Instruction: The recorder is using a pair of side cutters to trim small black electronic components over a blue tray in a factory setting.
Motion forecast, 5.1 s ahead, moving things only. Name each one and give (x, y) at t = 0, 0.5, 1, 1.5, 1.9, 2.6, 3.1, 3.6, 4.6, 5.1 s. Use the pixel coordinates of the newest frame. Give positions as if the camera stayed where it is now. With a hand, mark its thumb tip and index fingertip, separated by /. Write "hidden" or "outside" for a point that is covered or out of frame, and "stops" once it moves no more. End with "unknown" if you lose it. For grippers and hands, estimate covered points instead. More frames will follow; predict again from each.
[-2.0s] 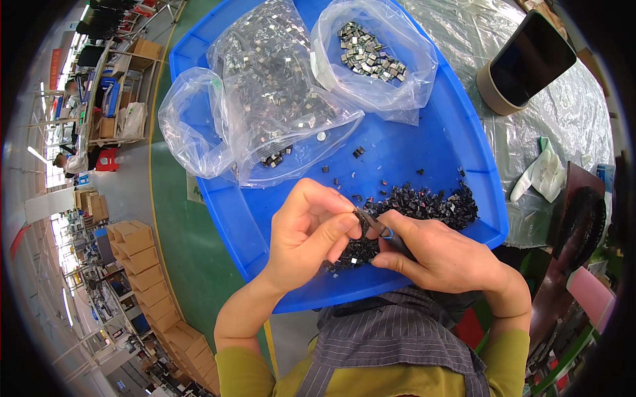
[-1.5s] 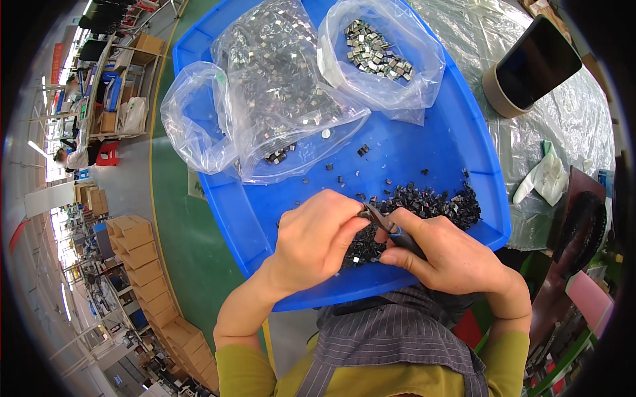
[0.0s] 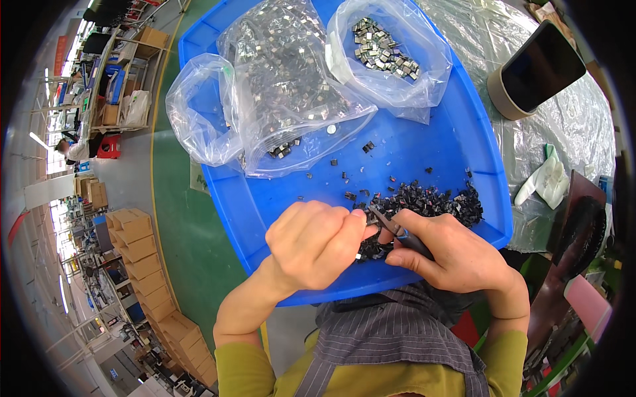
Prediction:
side cutters with black and blue handles: (401, 233) (395, 231) (396, 232) (405, 214) (401, 216) (398, 218) stops
small black and silver electronic component: hidden (362, 221) (369, 224) (348, 206) (350, 209) (352, 212) stops
left hand: (371, 225)/(359, 210) (340, 197)/(367, 186) (358, 218)/(372, 198) (337, 214)/(351, 187) (341, 216)/(351, 187) (346, 219)/(351, 190) (348, 224)/(350, 193) (344, 217)/(350, 191) (346, 222)/(355, 197) (348, 221)/(358, 192)
right hand: (388, 260)/(393, 234) (389, 244)/(395, 220) (386, 253)/(391, 227) (401, 227)/(394, 187) (407, 219)/(395, 179) (407, 219)/(397, 179) (417, 226)/(398, 189) (412, 231)/(396, 184) (411, 234)/(396, 203) (407, 231)/(396, 189)

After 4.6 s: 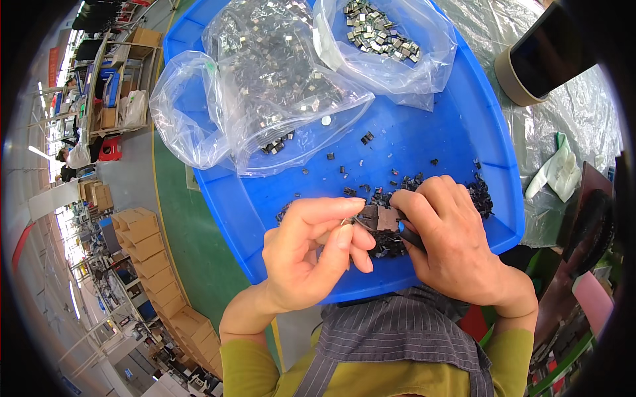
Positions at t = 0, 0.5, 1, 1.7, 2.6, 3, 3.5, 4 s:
side cutters with black and blue handles: (399, 222) (399, 219) (398, 222) (400, 218) (398, 219) (394, 224) (393, 209) (417, 199)
left hand: (342, 227)/(351, 199) (345, 224)/(354, 192) (346, 226)/(358, 195) (345, 224)/(355, 190) (349, 223)/(361, 195) (343, 227)/(353, 195) (347, 216)/(356, 182) (375, 213)/(381, 182)
right hand: (415, 232)/(398, 201) (411, 228)/(398, 186) (411, 232)/(400, 200) (413, 228)/(398, 184) (413, 226)/(401, 195) (397, 242)/(396, 215) (401, 222)/(397, 182) (414, 213)/(408, 182)

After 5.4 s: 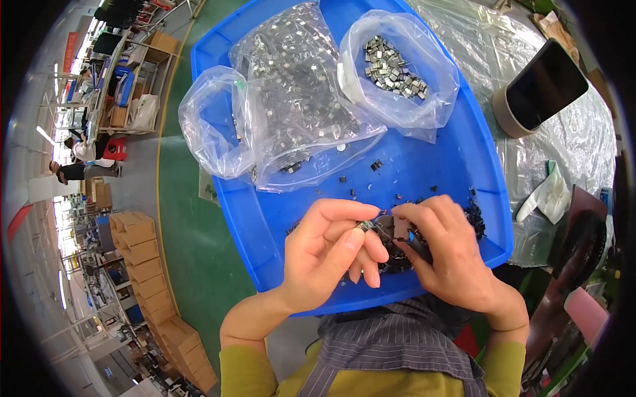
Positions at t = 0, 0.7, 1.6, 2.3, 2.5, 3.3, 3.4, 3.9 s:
side cutters with black and blue handles: (408, 233) (404, 239) (400, 241) (402, 239) (400, 238) (399, 240) (400, 241) (399, 245)
small black and silver electronic component: (365, 226) (362, 232) stops
left hand: (350, 232)/(365, 205) (353, 242)/(364, 212) (356, 245)/(366, 217) (358, 240)/(367, 214) (362, 242)/(366, 213) (362, 245)/(366, 218) (363, 247)/(367, 219) (357, 244)/(364, 217)
right hand: (404, 244)/(400, 213) (411, 242)/(404, 205) (407, 253)/(399, 216) (401, 253)/(397, 215) (407, 247)/(402, 209) (415, 246)/(401, 208) (415, 247)/(400, 211) (395, 262)/(391, 229)

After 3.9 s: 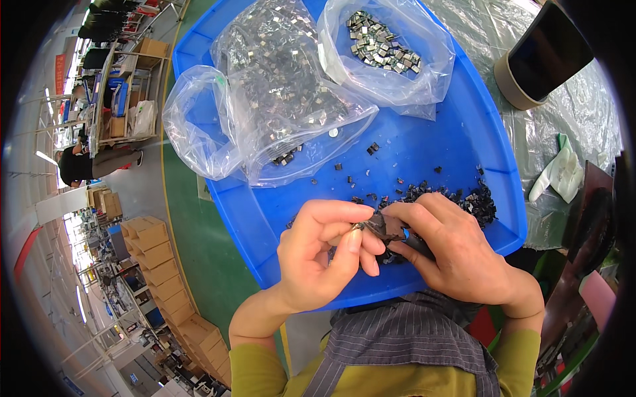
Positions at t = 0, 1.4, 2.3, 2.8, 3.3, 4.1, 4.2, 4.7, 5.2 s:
left hand: (354, 234)/(359, 205) (356, 236)/(361, 203) (359, 234)/(360, 204) (358, 231)/(359, 200) (352, 229)/(364, 200) (350, 236)/(354, 204) (350, 237)/(355, 205) (346, 231)/(357, 202) (342, 229)/(364, 205)
right hand: (399, 250)/(393, 215) (401, 251)/(392, 212) (414, 236)/(400, 195) (405, 246)/(397, 212) (398, 257)/(390, 224) (412, 236)/(402, 200) (413, 238)/(401, 202) (405, 251)/(396, 219) (398, 258)/(392, 229)

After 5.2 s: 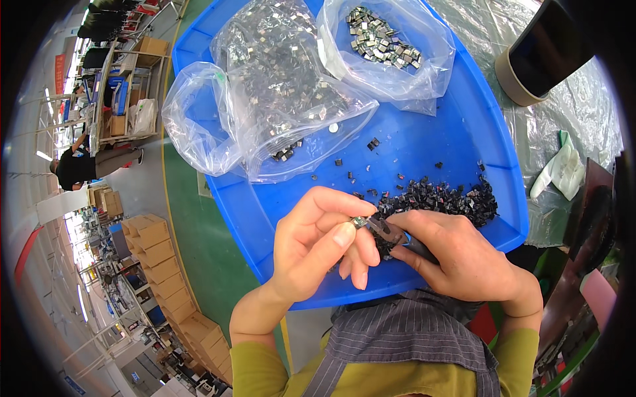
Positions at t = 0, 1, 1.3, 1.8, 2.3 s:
small black and silver electronic component: (359, 222) (364, 225) (366, 235) (370, 236) (369, 228)
left hand: (341, 225)/(363, 201) (350, 231)/(365, 187) (358, 238)/(368, 179) (361, 240)/(374, 180) (371, 236)/(371, 222)
right hand: (398, 254)/(392, 225) (400, 255)/(393, 228) (397, 272)/(388, 246) (397, 277)/(389, 251) (396, 264)/(394, 240)

